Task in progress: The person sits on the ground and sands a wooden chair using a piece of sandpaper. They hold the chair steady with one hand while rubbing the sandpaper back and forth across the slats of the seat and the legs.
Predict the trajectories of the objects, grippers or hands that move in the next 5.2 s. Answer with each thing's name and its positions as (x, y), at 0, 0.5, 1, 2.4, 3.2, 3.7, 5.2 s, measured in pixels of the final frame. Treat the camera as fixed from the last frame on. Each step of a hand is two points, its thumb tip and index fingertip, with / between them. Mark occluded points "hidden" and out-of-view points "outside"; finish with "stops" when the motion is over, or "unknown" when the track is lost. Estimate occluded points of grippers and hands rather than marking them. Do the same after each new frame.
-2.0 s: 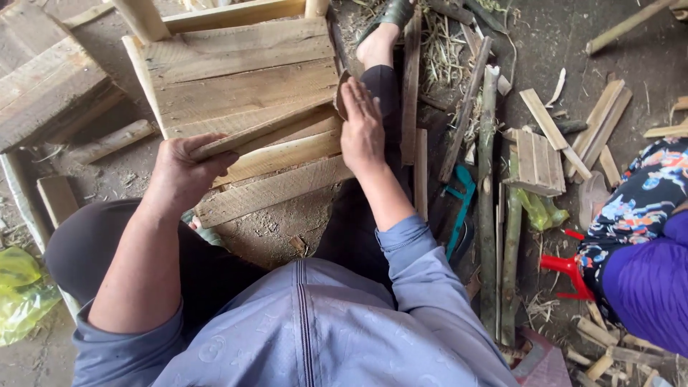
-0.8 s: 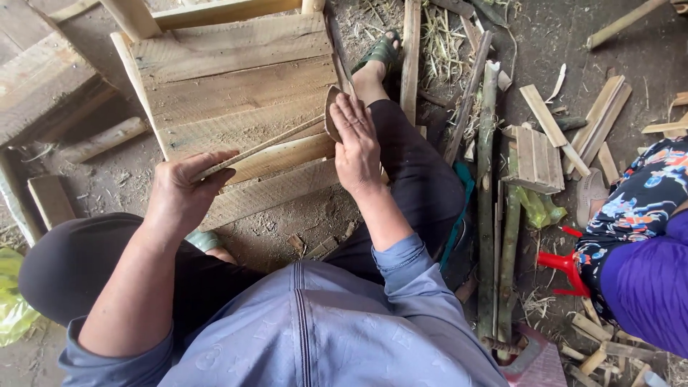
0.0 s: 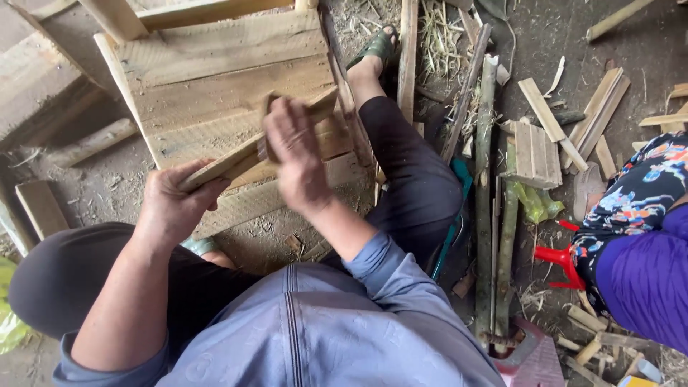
short flat wooden slat: (254, 147) (249, 145) (236, 157) (263, 155) (234, 163) (253, 154) (210, 168)
piece of sandpaper: (270, 124) (265, 133) (256, 150) (335, 113) (317, 127) (301, 141) (247, 178)
left hand: (220, 187)/(224, 160) (221, 186)/(219, 160) (223, 187)/(222, 162) (215, 192)/(223, 172) (209, 193)/(199, 165) (207, 192)/(199, 159) (165, 153)/(174, 130)
right hand: (272, 142)/(262, 114) (291, 149)/(258, 118) (273, 159)/(242, 142) (343, 136)/(336, 105) (325, 141)/(312, 122) (319, 159)/(294, 133) (257, 189)/(238, 163)

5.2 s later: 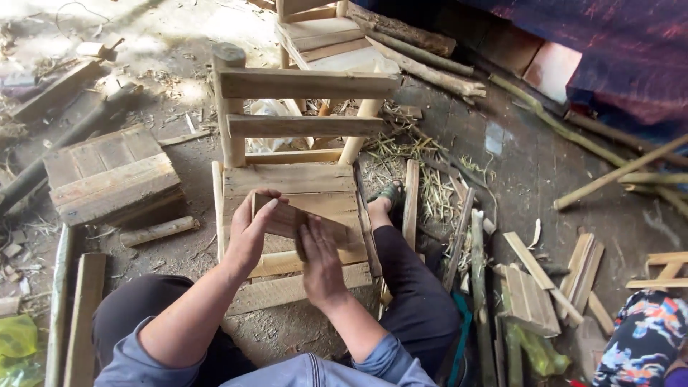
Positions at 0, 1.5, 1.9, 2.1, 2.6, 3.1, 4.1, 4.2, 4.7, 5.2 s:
short flat wooden slat: (295, 218) (290, 211) (275, 205) (269, 199) (284, 204) (296, 205) (313, 208) (290, 207) (294, 204) (265, 182)
piece of sandpaper: (302, 239) (248, 209) (324, 212) (271, 195) (335, 206) (337, 196) (287, 203) (296, 205) (324, 207) (278, 247)
left hand: (278, 203)/(282, 194) (232, 178)/(265, 171) (239, 174)/(264, 169) (235, 169)/(262, 167) (259, 193)/(263, 170) (281, 210)/(284, 198) (275, 214)/(279, 199) (280, 215)/(281, 200) (274, 197)/(281, 179) (229, 181)/(231, 166)
right hand: (305, 250)/(301, 227) (255, 227)/(244, 201) (322, 224)/(323, 210) (276, 209)/(270, 188) (338, 222)/(334, 210) (338, 210)/(336, 194) (296, 223)/(286, 202) (302, 218)/(300, 201) (326, 225)/(326, 203) (285, 266)/(277, 247)

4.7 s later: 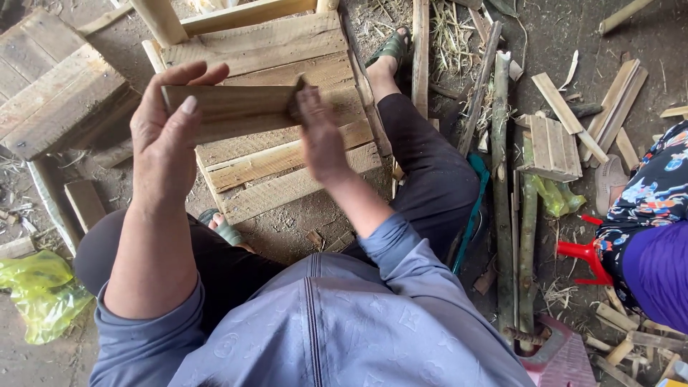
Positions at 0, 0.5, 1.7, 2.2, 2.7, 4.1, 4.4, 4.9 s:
short flat wooden slat: (234, 111) (166, 83) (205, 83) (244, 90) (257, 112) (225, 144) stops
piece of sandpaper: (298, 97) (248, 165) (288, 146) (376, 112) (323, 109) (291, 120) (280, 127) (291, 105)
left hand: (196, 105)/(197, 70) (98, 94)/(78, 64) (174, 127)/(138, 44) (181, 94)/(174, 93) (199, 95)/(204, 90) (133, 114)/(200, 112) (142, 115)/(202, 113) (144, 113)/(202, 111)
right hand: (306, 121)/(298, 91) (264, 185)/(244, 166) (293, 163)/(275, 144) (378, 134)/(377, 117) (327, 126)/(320, 98) (287, 138)/(290, 117) (279, 149)/(279, 123) (290, 125)/(293, 104)

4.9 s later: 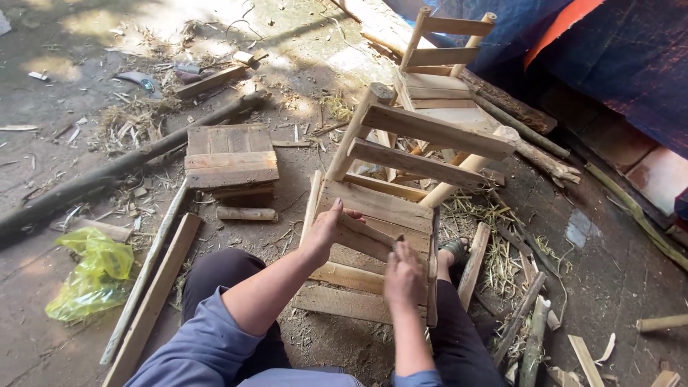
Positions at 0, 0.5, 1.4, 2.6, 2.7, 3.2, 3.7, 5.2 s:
short flat wooden slat: (365, 236) (382, 242) (387, 229) (394, 229) (405, 237) (404, 230) (405, 239) (405, 227)
piece of sandpaper: (399, 242) (346, 224) (418, 245) (389, 218) (422, 238) (409, 229) (418, 233) (371, 228)
left hand: (341, 199)/(361, 215) (337, 201)/(362, 208) (358, 189)/(377, 196) (386, 207)/(390, 214) (386, 208)/(388, 216) (392, 228)/(389, 222) (388, 239)/(393, 231) (360, 196)/(383, 203)
right hand: (392, 253)/(398, 242) (338, 244)/(346, 219) (410, 250)/(418, 247) (383, 233)/(389, 218) (420, 239)/(427, 228) (396, 239)/(409, 223) (417, 251)/(413, 228) (373, 241)/(371, 226)

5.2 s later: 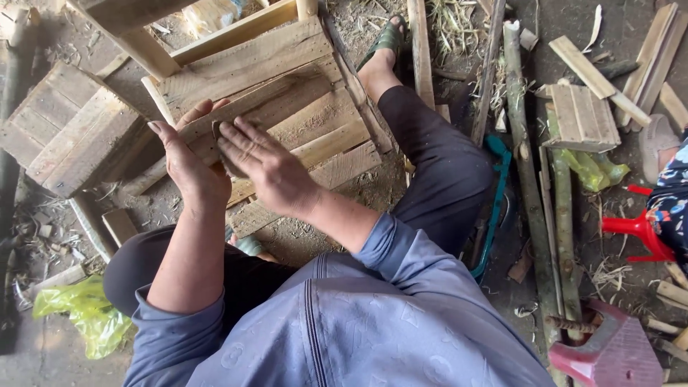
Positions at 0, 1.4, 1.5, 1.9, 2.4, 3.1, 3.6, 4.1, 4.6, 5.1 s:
short flat wooden slat: (256, 110) (250, 115) (251, 114) (256, 115) (266, 105) (269, 120) (257, 128) (260, 126) (247, 126) (247, 129)
piece of sandpaper: (224, 144) (314, 84) (325, 81) (326, 84) (354, 85) (358, 86) (269, 112) (308, 95) (307, 80) (282, 88)
left hand: (149, 130)/(203, 103) (173, 123)/(189, 89) (172, 120)/(190, 94) (222, 167)/(210, 121) (218, 144)/(231, 129) (233, 144)/(227, 135) (233, 145)/(227, 138) (230, 150)/(226, 134) (222, 152)/(215, 132) (225, 151)/(218, 133)
right hand: (241, 154)/(221, 142) (327, 106)/(313, 83) (344, 107)/(330, 81) (339, 114)/(333, 117) (357, 112)/(349, 111) (354, 103)/(347, 93) (303, 133)/(269, 109) (336, 101)/(306, 98) (329, 100)/(308, 79) (306, 87)/(278, 80)

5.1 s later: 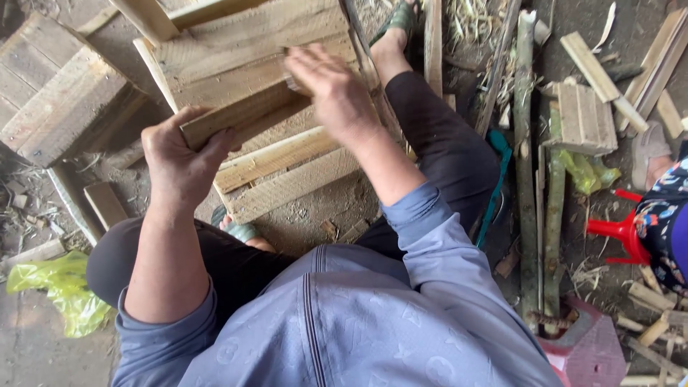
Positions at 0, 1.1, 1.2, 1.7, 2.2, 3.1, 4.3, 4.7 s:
short flat wooden slat: (256, 112) (252, 113) (248, 108) (260, 114) (241, 113) (245, 137) (247, 143) (252, 140)
piece of sandpaper: (292, 69) (270, 101) (239, 111) (289, 97) (256, 117) (321, 88) (308, 88) (308, 88)
left hand: (231, 135)/(225, 115) (225, 136)/(218, 119) (227, 133)/(221, 116) (233, 139)/(226, 122) (140, 105)/(180, 82) (155, 154)/(196, 134) (171, 168)/(219, 137) (167, 171)/(218, 137)
right hand: (318, 70)/(289, 60) (276, 96)/(261, 77) (267, 120)/(232, 103) (290, 86)/(281, 74) (274, 128)/(250, 113) (337, 114)/(319, 84) (323, 103)/(302, 81) (322, 112)/(290, 90)

